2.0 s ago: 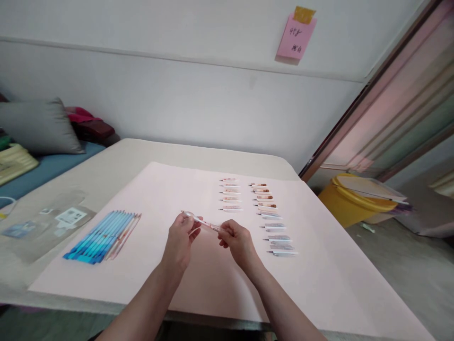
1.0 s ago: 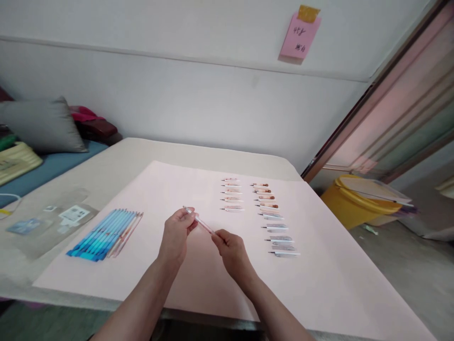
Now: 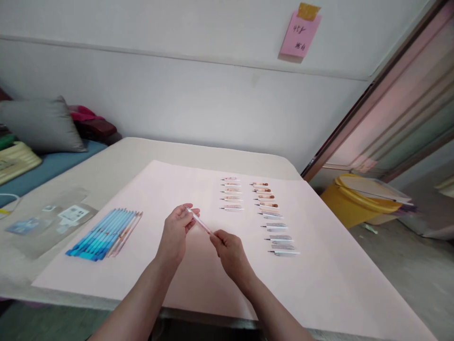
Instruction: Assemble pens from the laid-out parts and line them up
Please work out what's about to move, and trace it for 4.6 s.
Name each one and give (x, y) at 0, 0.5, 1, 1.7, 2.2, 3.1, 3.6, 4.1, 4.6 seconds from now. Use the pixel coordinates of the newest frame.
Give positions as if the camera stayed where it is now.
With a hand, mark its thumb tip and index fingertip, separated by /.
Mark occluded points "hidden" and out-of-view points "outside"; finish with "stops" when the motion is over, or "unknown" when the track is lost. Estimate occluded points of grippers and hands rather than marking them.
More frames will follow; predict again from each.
pink patterned pen: (204, 226) (203, 227) (203, 227) (203, 227) (201, 231) (199, 234) (201, 228) (197, 233) (201, 227)
left hand: (194, 210)/(193, 206) (194, 210)/(190, 203) (194, 210)/(188, 203) (188, 208)/(185, 210) (185, 207)/(186, 208) (186, 208)/(187, 207) (177, 200)/(187, 202) (187, 207)/(187, 207) (199, 215)/(200, 211)
right hand: (213, 235)/(217, 250) (212, 236)/(216, 251) (212, 235)/(216, 250) (212, 236)/(216, 251) (208, 240)/(210, 251) (207, 244)/(205, 255) (206, 239)/(205, 249) (205, 246)/(204, 257) (210, 234)/(200, 246)

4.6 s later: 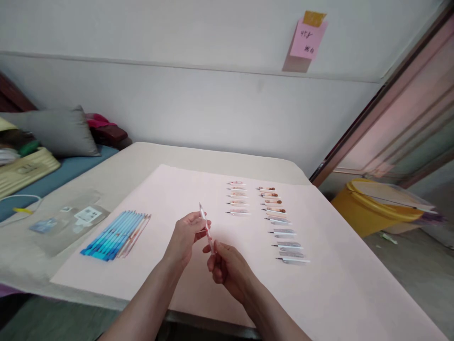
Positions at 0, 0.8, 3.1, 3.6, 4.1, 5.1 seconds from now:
pink patterned pen: (208, 230) (150, 232) (142, 236) stops
left hand: (206, 219)/(207, 214) (157, 221)/(156, 222) (207, 248)/(209, 249) (206, 249)/(208, 249) (203, 248)/(206, 247) (205, 248)/(209, 245)

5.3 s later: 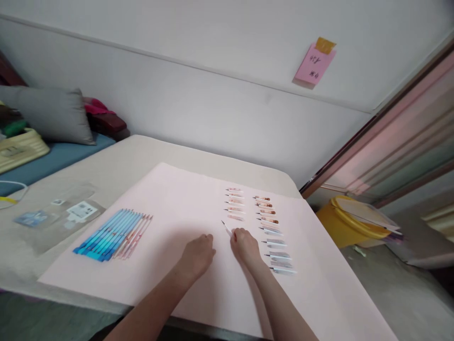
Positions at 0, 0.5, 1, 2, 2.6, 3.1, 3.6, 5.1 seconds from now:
pink patterned pen barrel: (236, 218) (236, 218) (236, 218) (236, 218) (236, 218) (236, 218) (236, 217) (224, 241)
white pen refill: (229, 231) (231, 238) (234, 236) (219, 243) (221, 243) (220, 244) (218, 239) (209, 233)
translucent pen grip: hidden (229, 249) (216, 240) (201, 228) (206, 229) (214, 237) (209, 234) (199, 227)
left hand: (212, 250)/(214, 246) (229, 248)/(229, 249) (216, 236)/(214, 237) (200, 223)/(198, 224) (208, 226)/(206, 227) (220, 235)/(217, 238) (210, 233)/(207, 233) (200, 226)/(198, 226)
right hand: (236, 236)/(234, 236) (234, 247)/(232, 247) (241, 243)/(240, 242) (231, 251)/(230, 254) (230, 250)/(229, 253) (229, 246)/(227, 251) (244, 227)/(242, 220) (228, 243)/(224, 242)

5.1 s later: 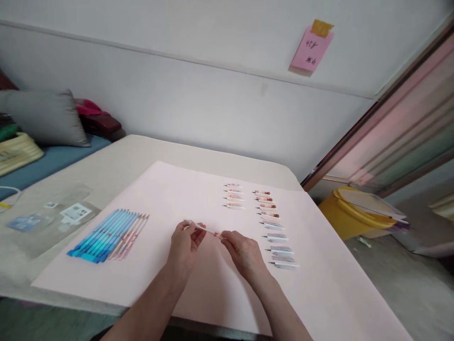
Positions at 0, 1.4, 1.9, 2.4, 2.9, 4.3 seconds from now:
pink patterned pen barrel: (223, 238) (210, 238) (213, 239) stops
left hand: (197, 223)/(194, 224) (204, 220)/(202, 220) (204, 220)/(202, 213) (202, 218)/(201, 213) (203, 217)/(199, 211) (208, 222)/(202, 214)
right hand: (226, 239)/(222, 239) (212, 239)/(209, 244) stops

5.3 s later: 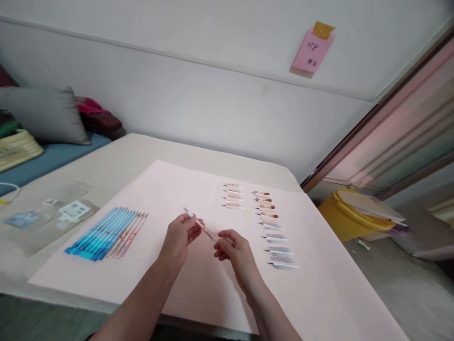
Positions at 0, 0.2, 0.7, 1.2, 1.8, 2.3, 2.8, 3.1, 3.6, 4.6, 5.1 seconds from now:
pink patterned pen barrel: (211, 235) (211, 235) (207, 240) (205, 245) (204, 244) (148, 241) (136, 245) stops
translucent pen grip: (192, 216) (193, 216) (195, 216) (204, 213) (203, 213) (173, 219) (148, 223) stops
left hand: (197, 215)/(198, 218) (198, 216)/(199, 217) (198, 217)/(200, 215) (204, 219)/(210, 217) (204, 220)/(209, 217) (153, 225)/(154, 223) (139, 226)/(137, 227) (145, 232)/(144, 231) (146, 225)/(142, 230) (206, 239)/(207, 239) (204, 235)/(206, 234)
right hand: (218, 238)/(219, 236) (216, 240)/(218, 237) (213, 249)/(212, 238) (206, 263)/(199, 246) (202, 265)/(201, 243) (207, 260)/(202, 248) (213, 257)/(207, 250) (212, 257)/(207, 252) (212, 257)/(208, 253) (231, 235)/(228, 230) (240, 215)/(241, 206)

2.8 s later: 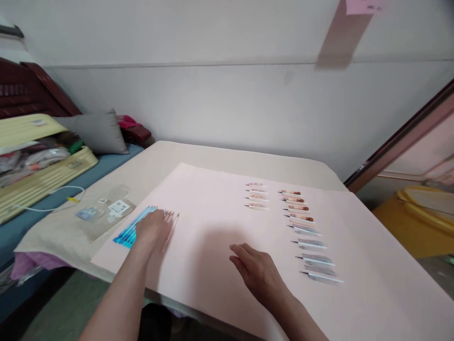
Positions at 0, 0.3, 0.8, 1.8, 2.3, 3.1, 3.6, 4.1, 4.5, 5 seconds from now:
white pen refill: (255, 207) (255, 207) (255, 207) (255, 207) (254, 205) (241, 237) (236, 237) (242, 231) (237, 236) (235, 238)
translucent pen grip: hidden hidden hidden hidden hidden (240, 239) (236, 244) (224, 227) (216, 223) (225, 229)
left hand: (167, 223)/(166, 224) (172, 228)/(172, 227) (173, 222)/(169, 226) (228, 238)/(229, 238) (226, 234)/(228, 233) (222, 218)/(223, 218) (243, 238)/(240, 242) (221, 223)/(219, 223) (214, 218)/(212, 219) (232, 226)/(231, 229)
right hand: (235, 257)/(229, 250) (235, 257)/(229, 251) (235, 257)/(230, 253) (255, 237)/(251, 231) (265, 215)/(265, 207) (250, 247)/(249, 247) (247, 250)/(244, 251) (261, 244)/(252, 242) (257, 246)/(248, 247) (252, 248)/(245, 247)

